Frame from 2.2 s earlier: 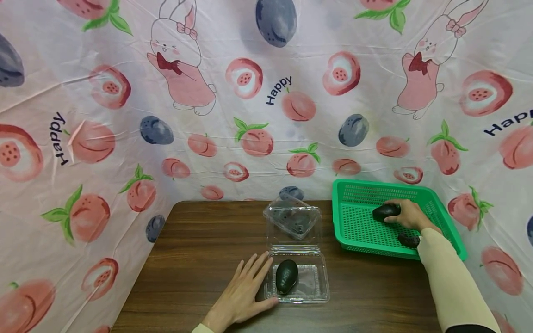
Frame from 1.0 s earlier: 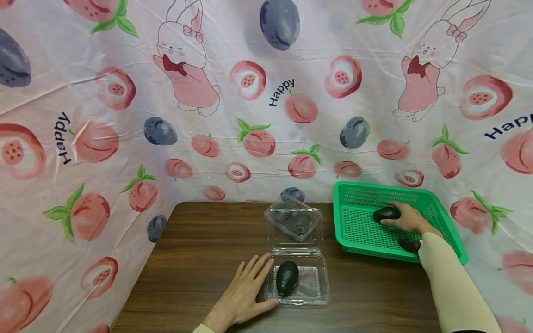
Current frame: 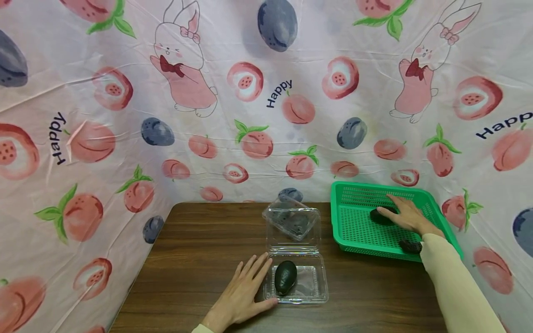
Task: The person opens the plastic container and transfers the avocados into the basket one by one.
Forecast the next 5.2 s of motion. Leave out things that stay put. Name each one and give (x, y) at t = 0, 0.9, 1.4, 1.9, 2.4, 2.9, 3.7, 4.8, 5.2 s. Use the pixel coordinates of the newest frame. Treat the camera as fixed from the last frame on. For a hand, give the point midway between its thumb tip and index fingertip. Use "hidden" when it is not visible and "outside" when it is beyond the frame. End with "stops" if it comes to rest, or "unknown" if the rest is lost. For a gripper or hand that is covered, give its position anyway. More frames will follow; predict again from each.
right hand: (373, 202) (375, 199) (373, 202) (368, 206) (357, 212) (342, 219) (321, 232) (292, 254) (285, 263)

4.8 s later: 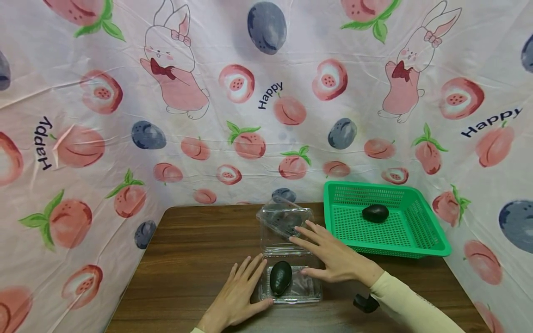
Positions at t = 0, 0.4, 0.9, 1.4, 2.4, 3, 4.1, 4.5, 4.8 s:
right hand: (286, 253) (279, 262) (274, 271) (271, 275) (267, 281) stops

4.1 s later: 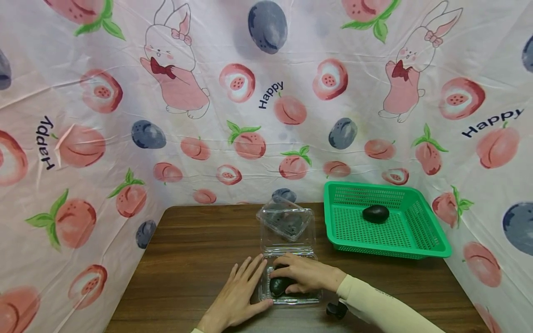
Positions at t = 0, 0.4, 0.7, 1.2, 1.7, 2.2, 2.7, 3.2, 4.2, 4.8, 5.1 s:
dark avocado: (281, 282) (282, 282) (283, 282) (284, 279) (286, 271) (289, 262) (292, 259) (294, 256) (307, 242) (318, 232) (323, 227)
right hand: (267, 283) (268, 283) (269, 281) (270, 279) (273, 272) (277, 264) (280, 260) (282, 257) (295, 244) (304, 233) (309, 228)

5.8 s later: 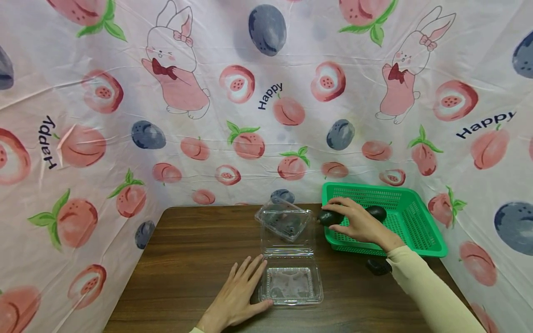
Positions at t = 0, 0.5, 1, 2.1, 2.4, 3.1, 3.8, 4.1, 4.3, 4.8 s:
dark avocado: (331, 217) (337, 212) (342, 208) (349, 204) (348, 203) (347, 205) stops
right hand: (318, 218) (324, 213) (328, 209) (334, 204) (333, 203) (332, 206) stops

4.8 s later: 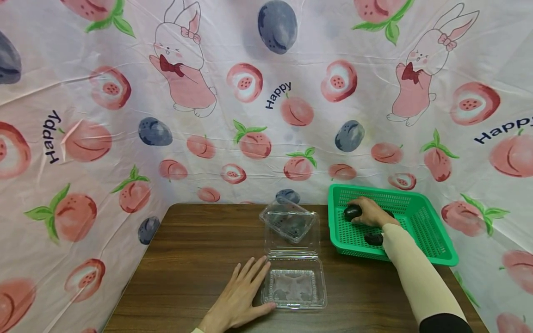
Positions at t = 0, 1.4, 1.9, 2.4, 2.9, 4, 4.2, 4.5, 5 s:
right hand: (338, 212) (339, 202) (340, 203) (341, 206) (340, 214) (330, 238) (327, 242) (323, 249) (317, 260)

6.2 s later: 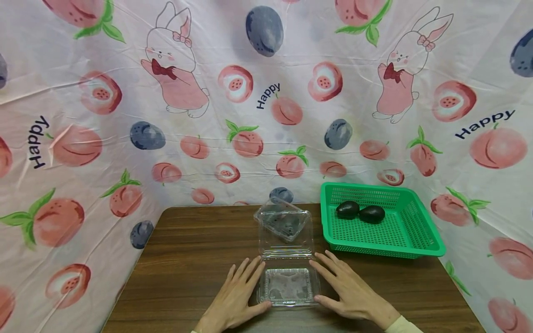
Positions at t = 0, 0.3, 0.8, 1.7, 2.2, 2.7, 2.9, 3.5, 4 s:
clear plastic clamshell container: (287, 265) (287, 265) (284, 265) (268, 265) (258, 263) (249, 260) (245, 258) (236, 255) (230, 252)
left hand: (259, 279) (259, 280) (256, 280) (240, 279) (231, 277) (221, 275) (217, 274) (207, 270) (200, 267)
right hand: (302, 276) (303, 279) (299, 282) (281, 281) (270, 280) (259, 277) (255, 276) (245, 271) (238, 267)

